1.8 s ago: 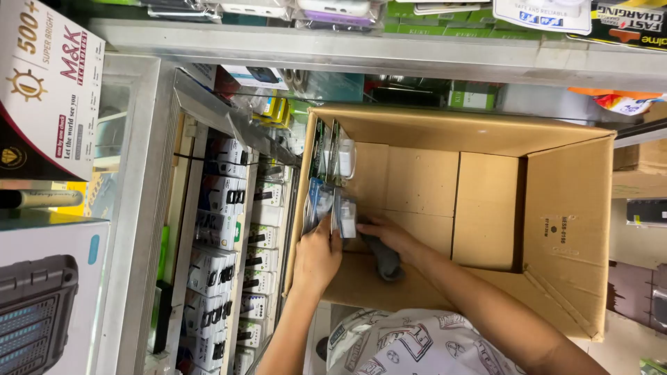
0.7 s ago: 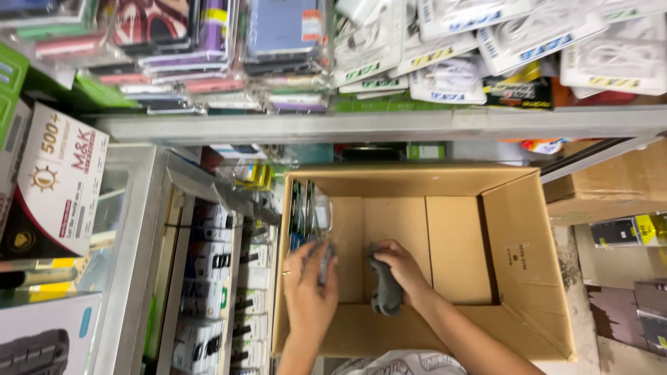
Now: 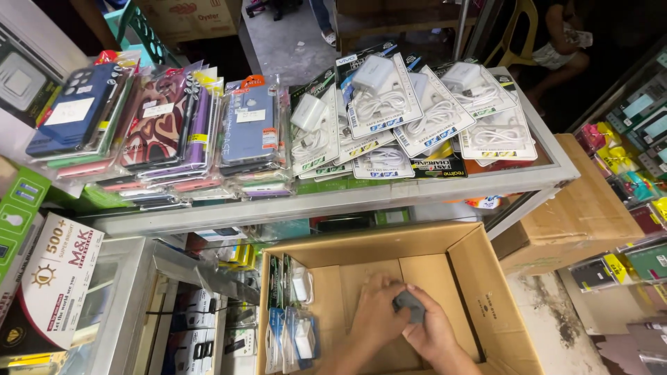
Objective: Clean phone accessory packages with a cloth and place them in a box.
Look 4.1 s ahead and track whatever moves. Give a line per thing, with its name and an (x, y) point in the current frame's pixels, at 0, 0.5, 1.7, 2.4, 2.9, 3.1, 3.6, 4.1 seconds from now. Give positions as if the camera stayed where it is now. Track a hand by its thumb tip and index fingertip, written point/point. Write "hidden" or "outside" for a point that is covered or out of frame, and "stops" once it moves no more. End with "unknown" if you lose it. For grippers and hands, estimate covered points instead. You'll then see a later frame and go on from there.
grey cleaning cloth: (410, 306) (412, 301) (420, 298) (456, 293) (434, 306) (440, 261) (399, 268) (409, 250)
Vivo charger pack with white logo label: (376, 90) (376, 90) (413, 87) (420, 268) (385, 303) (387, 311) (387, 312) (388, 299)
left hand: (398, 303)/(403, 284) (393, 120)/(398, 121) (396, 150)/(412, 154) (378, 312)/(388, 312) (351, 278)/(387, 284) (360, 283)/(407, 288) (368, 284)/(407, 289) (364, 268)/(410, 276)
right hand: (413, 288)/(405, 287) (413, 284)/(409, 277) (420, 278)/(416, 275) (455, 268)/(444, 257) (429, 283)/(421, 275) (443, 262)/(446, 236) (401, 281)/(391, 270) (404, 254)/(404, 234)

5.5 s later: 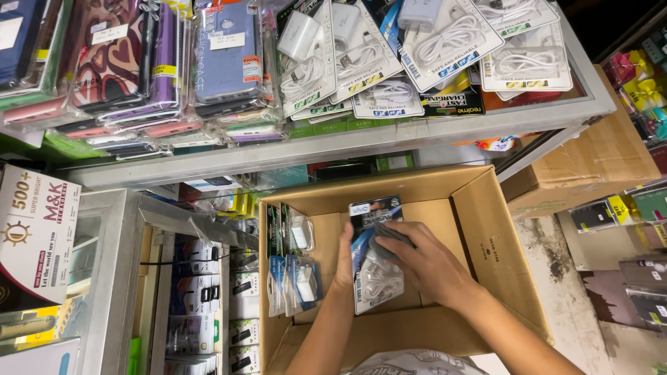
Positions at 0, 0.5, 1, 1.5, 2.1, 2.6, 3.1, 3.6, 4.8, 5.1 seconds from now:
grey cleaning cloth: (390, 240) (386, 246) (412, 237) (387, 257) (406, 227) (408, 246) (386, 218) (403, 228) (388, 265) (379, 291)
Vivo charger pack with white logo label: (377, 256) (377, 257) (377, 255) (379, 261) (380, 264) (378, 266) (385, 262) (379, 255) (362, 246) (363, 244)
left hand: (342, 221)/(384, 219) (362, 225)/(389, 228) (357, 227)/(389, 225) (362, 229)/(385, 223) (348, 226)/(384, 217) (337, 229)/(374, 217) (345, 223)/(401, 224) (341, 227)/(365, 210) (329, 221)/(368, 206) (326, 223)/(367, 205)
right hand: (400, 259)/(384, 235) (380, 265)/(382, 242) (395, 248)/(394, 235) (382, 270)/(382, 249) (401, 228)/(398, 216) (404, 249)/(404, 240) (395, 232)/(378, 225) (409, 243)/(401, 228) (398, 286)/(382, 276) (385, 307)/(373, 298)

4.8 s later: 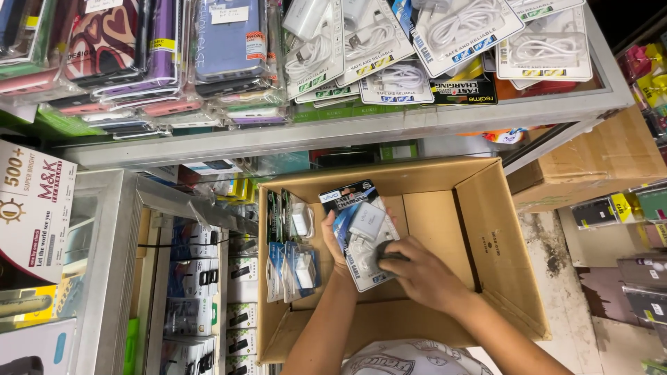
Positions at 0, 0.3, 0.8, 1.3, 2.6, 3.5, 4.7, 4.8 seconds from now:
grey cleaning cloth: (389, 255) (379, 281) (417, 279) (420, 249) (341, 264) (333, 257) (432, 265) (432, 267)
Vivo charger pack with white logo label: (363, 235) (364, 234) (359, 236) (372, 234) (312, 224) (305, 220) (320, 216) (320, 216)
left hand: (330, 208)/(370, 194) (327, 210)/(370, 194) (322, 217)/(346, 201) (347, 248)/(351, 248) (310, 244)/(303, 230) (299, 243)/(298, 228) (452, 75)/(457, 72) (454, 61)/(459, 63)
right hand: (398, 277)/(382, 266) (384, 297)/(372, 287) (417, 258)/(407, 261) (421, 224)/(411, 230) (327, 256)/(331, 232) (321, 250)/(324, 225) (440, 243)/(426, 244) (440, 245)/(426, 247)

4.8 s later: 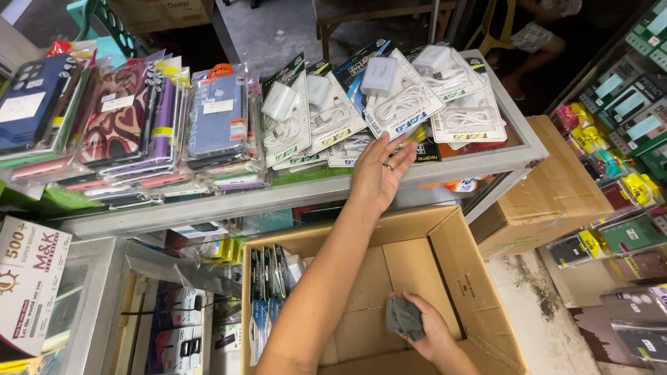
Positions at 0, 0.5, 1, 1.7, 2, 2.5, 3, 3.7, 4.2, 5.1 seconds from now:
grey cleaning cloth: (403, 317) (403, 317) (460, 270) (425, 290) (384, 255) (384, 260) (375, 257) (345, 336) (359, 257) (374, 280)
Vivo charger pack with blue logo: (390, 91) (403, 90) (434, 221) (374, 302) (379, 308) (375, 308) (382, 302) (358, 279) (373, 304) (368, 300)
left hand: (386, 135)/(392, 136) (393, 138)/(391, 138) (386, 257)/(388, 256) (341, 278)/(379, 276) (346, 278)/(401, 281) (351, 282)/(395, 285) (354, 274)/(401, 281) (314, 258)/(366, 251) (340, 267)/(385, 264) (361, 274)/(377, 269)
right hand: (409, 293)/(396, 296) (407, 294)/(393, 297) (470, 242)/(448, 236) (419, 270)/(413, 270) (384, 265)/(378, 235) (400, 279)/(380, 268) (374, 267)/(370, 245) (360, 353)/(345, 337) (380, 280)/(351, 274) (370, 305)/(375, 275)

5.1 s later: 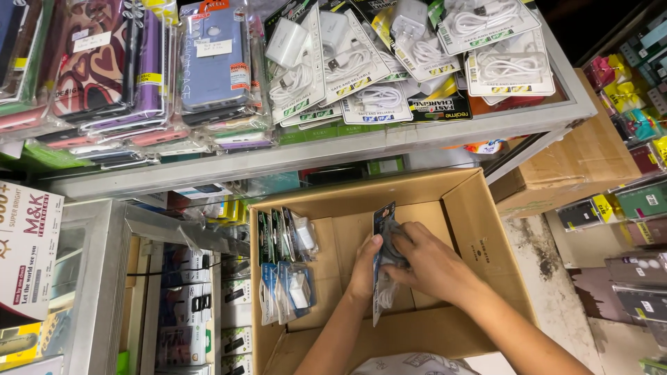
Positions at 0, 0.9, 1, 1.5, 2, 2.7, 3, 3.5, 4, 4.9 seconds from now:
grey cleaning cloth: (392, 246) (410, 234) (405, 240) (405, 238) (416, 223) (410, 236) (392, 204) (396, 222) (397, 242) (379, 267)
Vivo charger pack with blue logo: (384, 265) (385, 262) (385, 264) (383, 265) (383, 264) (372, 265) (377, 257) (373, 253) (368, 247) (365, 241)
left hand: (376, 238)/(393, 232) (376, 239)/(391, 239) (380, 240)/(393, 240) (374, 242)/(391, 245) (367, 236)/(397, 239) (330, 231)/(368, 213) (331, 227)/(384, 215) (330, 224)/(360, 206) (323, 219)/(368, 203) (327, 210)/(359, 195)
right hand: (387, 271)/(393, 240) (415, 251)/(402, 232) (408, 260)/(397, 242) (408, 258)/(395, 240) (423, 237)/(410, 223) (432, 262)/(405, 249) (410, 225)/(385, 203) (409, 246)/(389, 224) (397, 260)/(390, 240) (375, 296)/(370, 262)

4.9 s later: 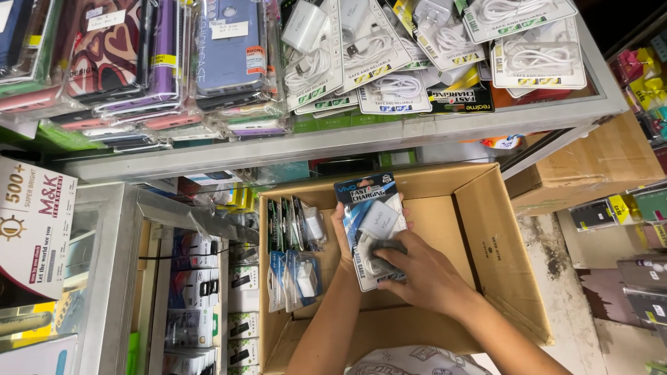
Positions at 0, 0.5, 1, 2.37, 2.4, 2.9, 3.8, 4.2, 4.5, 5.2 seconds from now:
grey cleaning cloth: (388, 258) (379, 279) (428, 218) (406, 247) (402, 245) (348, 261) (336, 259) (337, 258) (339, 255) (345, 255)
Vivo charger pack with blue logo: (374, 231) (368, 222) (379, 240) (358, 242) (356, 242) (319, 230) (320, 226) stops
left hand: (337, 199)/(370, 184) (319, 199)/(367, 176) (333, 211)/(381, 192) (319, 263)/(324, 252) (318, 267)/(322, 256) (313, 252)/(315, 252) (312, 247)/(308, 239) (315, 248)/(313, 243) (318, 246)/(309, 240) (318, 247)/(311, 246)
right hand: (382, 286)/(379, 253) (384, 299)/(370, 278) (421, 228)/(417, 209) (401, 225)/(396, 226) (398, 225)/(393, 227) (343, 264)/(345, 255) (334, 268)/(333, 248) (335, 266)/(333, 246) (336, 265)/(336, 246) (342, 261)/(344, 247)

